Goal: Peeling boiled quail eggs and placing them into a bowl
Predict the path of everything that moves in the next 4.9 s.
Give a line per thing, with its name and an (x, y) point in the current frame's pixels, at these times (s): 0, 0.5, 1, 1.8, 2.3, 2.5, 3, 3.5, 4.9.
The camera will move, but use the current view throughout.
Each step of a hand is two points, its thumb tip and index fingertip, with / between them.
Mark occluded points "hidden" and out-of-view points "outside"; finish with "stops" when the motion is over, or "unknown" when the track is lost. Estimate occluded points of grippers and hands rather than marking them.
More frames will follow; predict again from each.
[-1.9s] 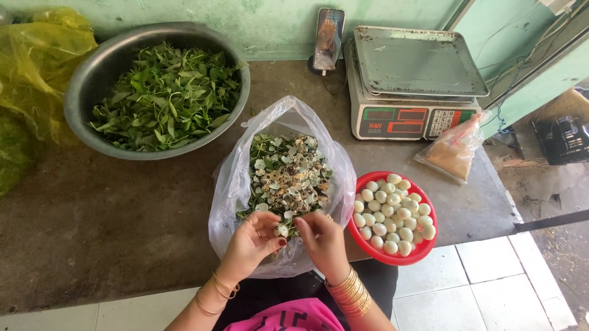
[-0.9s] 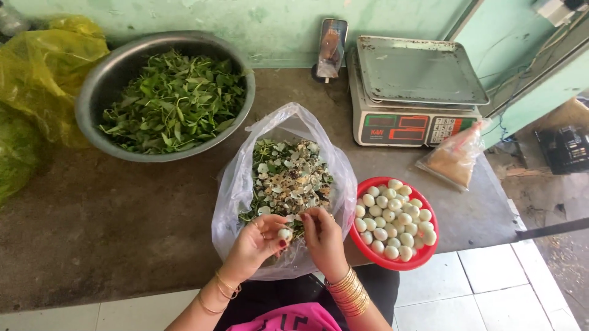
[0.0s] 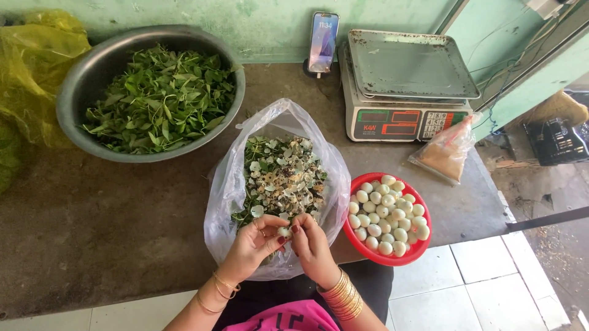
small quail egg: (284, 232) (280, 228) (282, 228) (273, 222) hidden hidden hidden hidden hidden
small quail egg: hidden hidden hidden hidden hidden hidden hidden (364, 219) (295, 229)
left hand: (284, 240)/(288, 225) (281, 238)/(279, 225) (283, 236)/(284, 215) (269, 223)/(267, 213) (320, 241)/(322, 231) (368, 217)/(368, 215) (363, 209)/(360, 207) (359, 225)/(360, 217) (296, 241)/(290, 227)
right hand: (295, 226)/(295, 234) (287, 233)/(284, 219) (299, 226)/(293, 231) (295, 225)/(294, 205) (389, 211)/(397, 196) (391, 215)/(403, 198) (413, 226)/(420, 217) (385, 233)/(386, 222) (301, 231)/(297, 223)

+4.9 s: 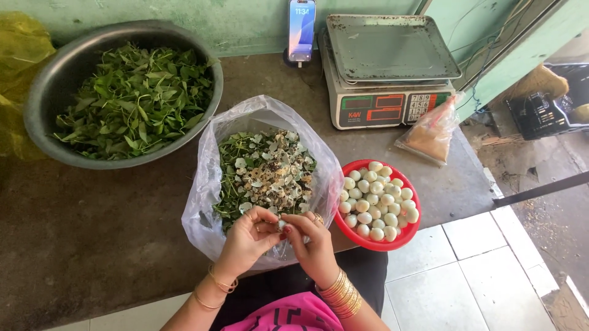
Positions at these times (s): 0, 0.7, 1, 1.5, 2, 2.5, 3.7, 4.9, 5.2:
small quail egg: hidden hidden hidden hidden hidden hidden hidden (357, 206) (335, 215)
left hand: (283, 236)/(277, 223) (287, 234)/(287, 218) (282, 231)/(283, 224) (286, 231)/(286, 217) (294, 238)/(289, 216) (274, 221)/(278, 214) (345, 219)/(346, 217) (355, 212)/(355, 198) (330, 218)/(334, 213)
right hand: (287, 226)/(283, 218) (297, 220)/(294, 224) (301, 214)/(294, 208) (297, 218)/(294, 218) (295, 221)/(292, 217) (296, 217)/(294, 204) (389, 208)/(402, 196) (401, 213)/(417, 203) (337, 224)/(341, 205)

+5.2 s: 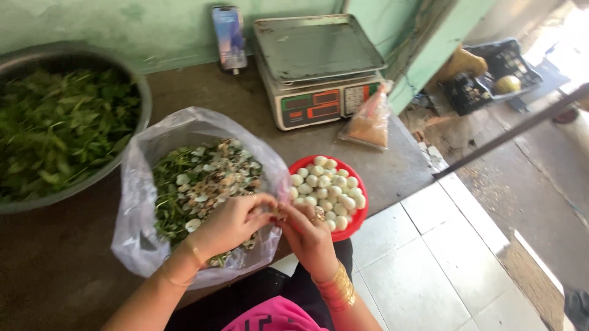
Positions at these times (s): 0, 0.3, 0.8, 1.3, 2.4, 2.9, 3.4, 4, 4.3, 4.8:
small quail egg: (279, 213) (251, 246) (234, 226) (222, 233) (222, 234) (226, 237) (228, 233) (220, 230) stops
left hand: (275, 217)/(279, 212) (205, 219)/(213, 212) (232, 238)/(228, 222) (227, 241)/(220, 224) (226, 248)/(225, 225) (226, 249)/(228, 221) (233, 246)/(226, 234) (229, 234)/(217, 228) (230, 237)/(216, 230) (217, 239)/(221, 221)
right hand: (281, 222)/(282, 203) (248, 261)/(245, 262) (231, 229)/(228, 223) (233, 239)/(232, 229) (233, 238)/(227, 234) (245, 221)/(243, 219) (239, 224)/(233, 226) (223, 231)/(218, 218) (229, 227)/(220, 220) (238, 217)/(230, 207)

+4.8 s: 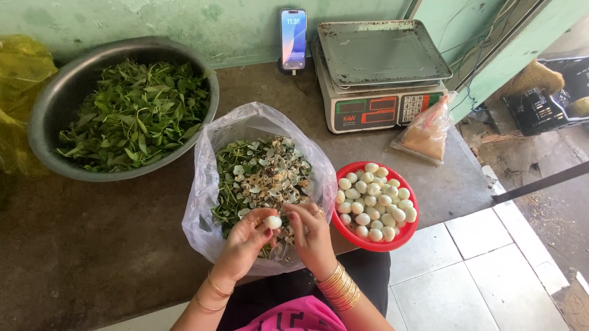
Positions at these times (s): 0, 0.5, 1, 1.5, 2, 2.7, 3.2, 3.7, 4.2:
small quail egg: hidden hidden hidden hidden hidden hidden hidden (328, 210) (287, 241)
left hand: (271, 233)/(275, 216) (278, 229)/(278, 213) (277, 232)/(280, 219) (270, 226)/(271, 208) (272, 218)/(270, 205) (350, 215)/(354, 213) (356, 216)/(359, 212) (329, 221)/(329, 205) (285, 252)/(287, 255)
right hand: (292, 215)/(285, 204) (290, 220)/(286, 220) (297, 215)/(292, 218) (286, 221)/(283, 223) (280, 232)/(285, 204) (390, 204)/(398, 191) (414, 211)/(407, 193) (394, 216)/(401, 198) (315, 239)/(315, 226)

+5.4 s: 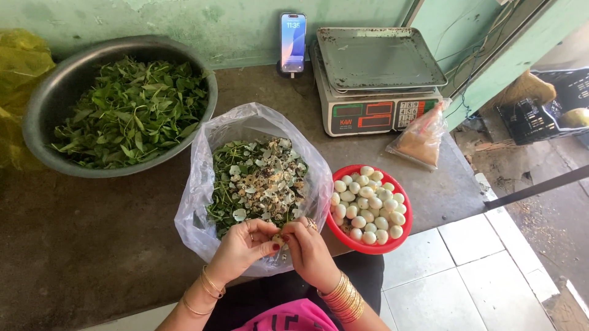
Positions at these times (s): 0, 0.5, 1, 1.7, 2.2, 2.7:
small quail egg: (278, 240) (275, 233) (278, 231) (276, 229) (270, 225) (277, 228)
left hand: (279, 247)/(279, 234) (277, 243)/(276, 229) (276, 242)/(272, 230) (278, 240)/(277, 224) (271, 230)/(272, 221) (276, 235)/(280, 222)
right hand: (288, 235)/(285, 237) (282, 231)/(278, 223) (296, 220)/(291, 216) (291, 222)/(285, 221) (280, 228)/(278, 218) (290, 222)/(288, 226)

